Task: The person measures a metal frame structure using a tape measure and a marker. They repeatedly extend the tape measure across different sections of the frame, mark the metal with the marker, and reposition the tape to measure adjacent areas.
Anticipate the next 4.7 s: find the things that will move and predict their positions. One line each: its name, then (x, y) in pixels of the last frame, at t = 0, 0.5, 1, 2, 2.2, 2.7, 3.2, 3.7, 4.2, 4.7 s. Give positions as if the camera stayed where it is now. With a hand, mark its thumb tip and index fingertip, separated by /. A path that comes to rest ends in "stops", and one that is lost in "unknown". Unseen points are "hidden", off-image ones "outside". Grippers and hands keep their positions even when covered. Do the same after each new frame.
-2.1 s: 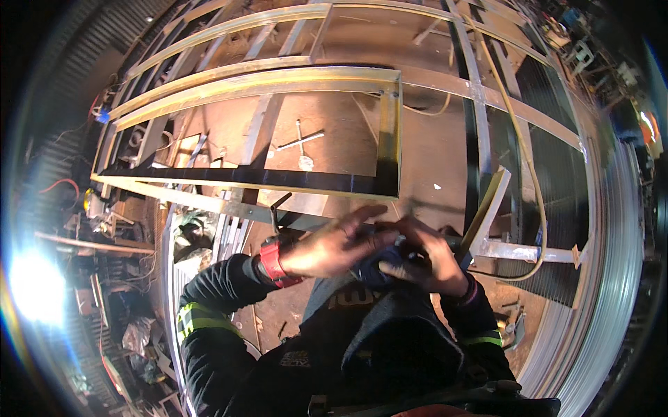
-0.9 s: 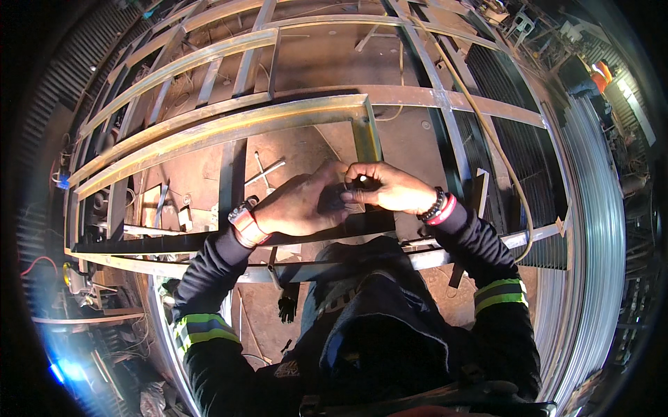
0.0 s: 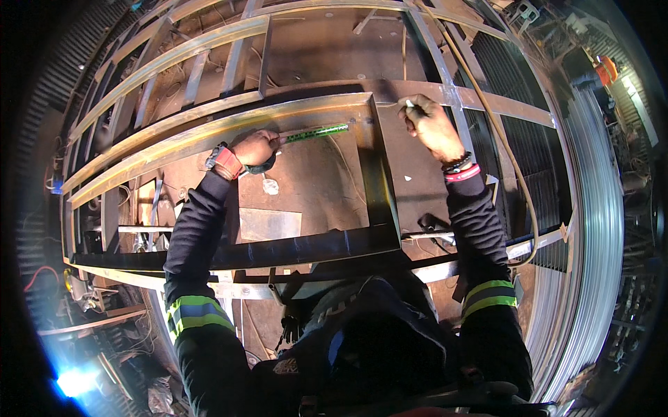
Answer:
tape measure with green blade: (263, 162) (266, 162) (269, 159) (271, 159) (271, 159) (271, 159) (271, 160) (229, 161) (252, 152) (251, 151)
white marker: (410, 105) (415, 104) (358, 103) (332, 118) (332, 118) (333, 117) (327, 108) (374, 86) (361, 94) (364, 98)
left hand: (285, 139)/(274, 149) (289, 137)/(279, 146) (291, 134)/(284, 138) (291, 134)/(282, 139) (291, 133)/(283, 138) (291, 135)/(282, 140) (291, 135)/(284, 137) (251, 144)/(245, 151) (270, 145)/(266, 141) (268, 144)/(263, 140)
right hand: (406, 109)/(400, 106) (411, 104)/(404, 98) (355, 107)/(348, 105) (337, 116)/(339, 111) (337, 115)/(337, 112) (343, 117)/(335, 112) (337, 111)/(329, 105) (382, 87)/(375, 78) (370, 96)/(366, 87) (373, 99)/(369, 91)

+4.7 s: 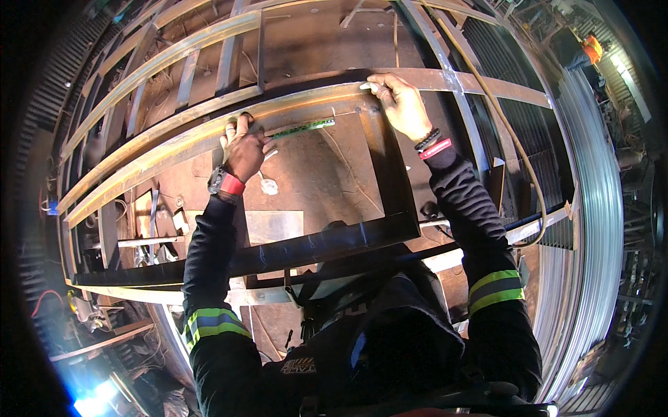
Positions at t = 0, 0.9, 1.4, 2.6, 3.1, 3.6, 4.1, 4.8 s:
tape measure with green blade: (252, 149) (251, 147) (240, 146) (217, 144) (220, 141) (219, 142) stops
white marker: (368, 87) (360, 92) (362, 89) (432, 108) (496, 152) (497, 157) (499, 162) (357, 137)
left hand: (268, 140)/(263, 137) (264, 129)/(264, 123) (244, 109)/(252, 114) (229, 134)/(232, 131) (231, 130)/(231, 125) (230, 133)/(231, 131) stops
right hand: (378, 87)/(373, 79) (367, 93)/(363, 86) (372, 93)/(362, 86) (425, 92)/(422, 91) (504, 144)/(505, 120) (527, 180)/(521, 157) (512, 168)/(505, 166) (372, 144)/(367, 132)

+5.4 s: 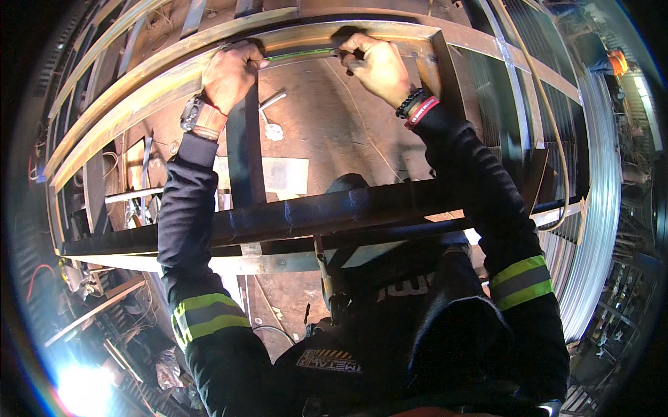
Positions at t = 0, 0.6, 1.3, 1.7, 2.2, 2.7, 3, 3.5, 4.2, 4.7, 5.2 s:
tape measure with green blade: (240, 77) (239, 77) (239, 76) (238, 79) (199, 104) (196, 110) (209, 104) stops
white marker: (340, 54) (336, 53) (332, 55) (417, 37) (420, 49) (432, 52) (432, 51) (431, 54) (384, 57) (281, 63) (284, 63)
left hand: (262, 60)/(257, 60) (260, 61)/(257, 61) (261, 60)/(257, 60) (263, 62)/(259, 61) (219, 70)/(217, 68) (209, 80)/(209, 76) (212, 79)/(209, 76) (211, 78)/(208, 72) (216, 77)/(214, 73) stops
right hand: (348, 61)/(343, 50) (348, 51)/(342, 43) (347, 60)/(336, 52) (425, 39)/(421, 37) (430, 55)/(429, 51) (437, 56)/(437, 53) (438, 56)/(438, 51) (437, 58)/(438, 55) (386, 67)/(386, 60) (282, 76)/(290, 69) (283, 77)/(289, 67)

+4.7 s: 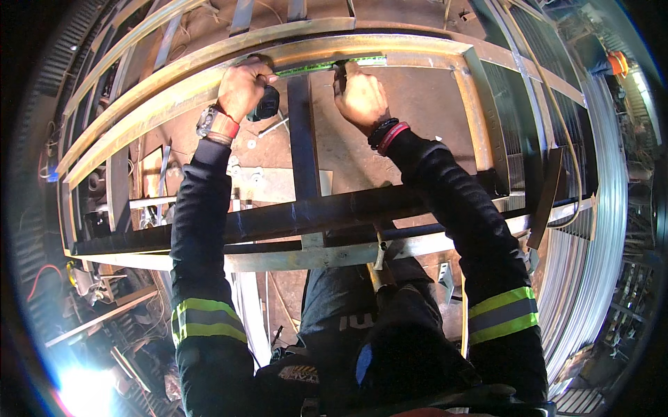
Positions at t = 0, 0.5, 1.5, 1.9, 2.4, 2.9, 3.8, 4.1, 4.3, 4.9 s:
tape measure with green blade: (265, 102) (266, 102) (263, 104) (215, 117) stops
white marker: (337, 69) (339, 69) (379, 175) (384, 171) (391, 166) (404, 162) (419, 175) (416, 172) (410, 173) (296, 81)
left hand: (271, 75)/(270, 73) (272, 76)/(271, 74) (270, 77)/(268, 76) (226, 91)/(225, 87) (224, 92)/(222, 89) (219, 95)/(219, 92) (216, 99)/(218, 96) (217, 98)/(218, 95) (218, 99)/(218, 96) (227, 94)/(225, 92)
right hand: (339, 81)/(345, 75) (339, 82)/(343, 73) (388, 176)/(388, 172) (391, 186)/(391, 174) (397, 184)/(399, 171) (404, 182)/(407, 169) (417, 182)/(423, 168) (412, 181)/(419, 168) (408, 185)/(413, 169) (303, 94)/(309, 86)

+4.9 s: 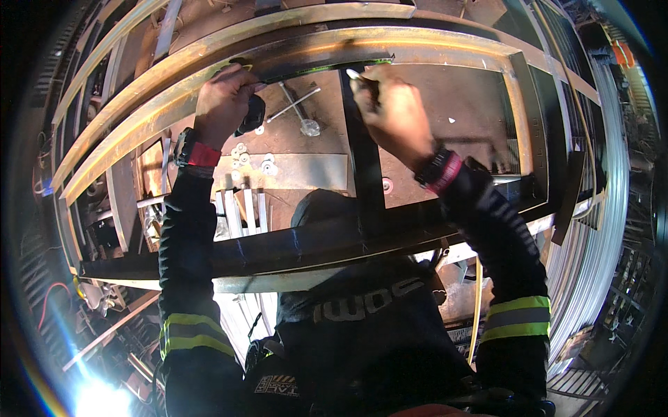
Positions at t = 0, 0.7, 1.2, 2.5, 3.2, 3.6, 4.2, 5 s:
tape measure with green blade: (250, 113) (254, 112) (255, 110) (204, 130) (208, 125) (210, 125) (211, 127) (203, 133)
white marker: (356, 76) (338, 73) (337, 73) (354, 115) (354, 112) (300, 96) (280, 84) hidden
left hand: (260, 85)/(256, 82) (261, 86)/(256, 84) (262, 85)/(258, 83) (203, 109)/(201, 104) (205, 106)/(202, 102) (210, 103)/(207, 100) stops
right hand: (366, 92)/(371, 83) (337, 87)/(348, 77) (331, 90)/(341, 80) (358, 119)/(368, 114) (358, 116)/(366, 111) (302, 107)/(314, 98) (283, 103)/(290, 81) (288, 124)/(300, 121)

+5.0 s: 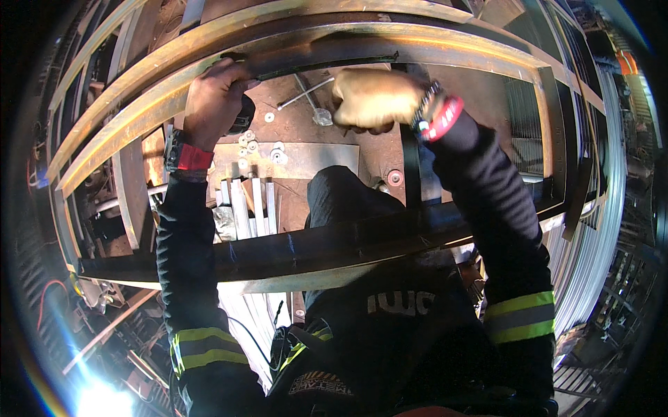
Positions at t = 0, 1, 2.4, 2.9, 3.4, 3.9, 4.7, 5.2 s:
tape measure with green blade: (241, 114) (240, 112) (186, 132) (191, 129) (196, 128) stops
white marker: hidden (390, 139) (390, 136) (392, 134) (298, 93) (278, 77) (276, 76) hidden
left hand: (252, 81)/(248, 79) (246, 81)/(247, 80) (191, 100)/(191, 95) (194, 101)/(193, 96) (202, 97)/(199, 95) stops
right hand: (345, 111)/(357, 108) (397, 148)/(400, 135) (406, 142)/(403, 131) (412, 145)/(404, 128) (299, 101)/(310, 97) (275, 94)/(288, 84) (269, 99)/(274, 86) (327, 189)/(341, 185)

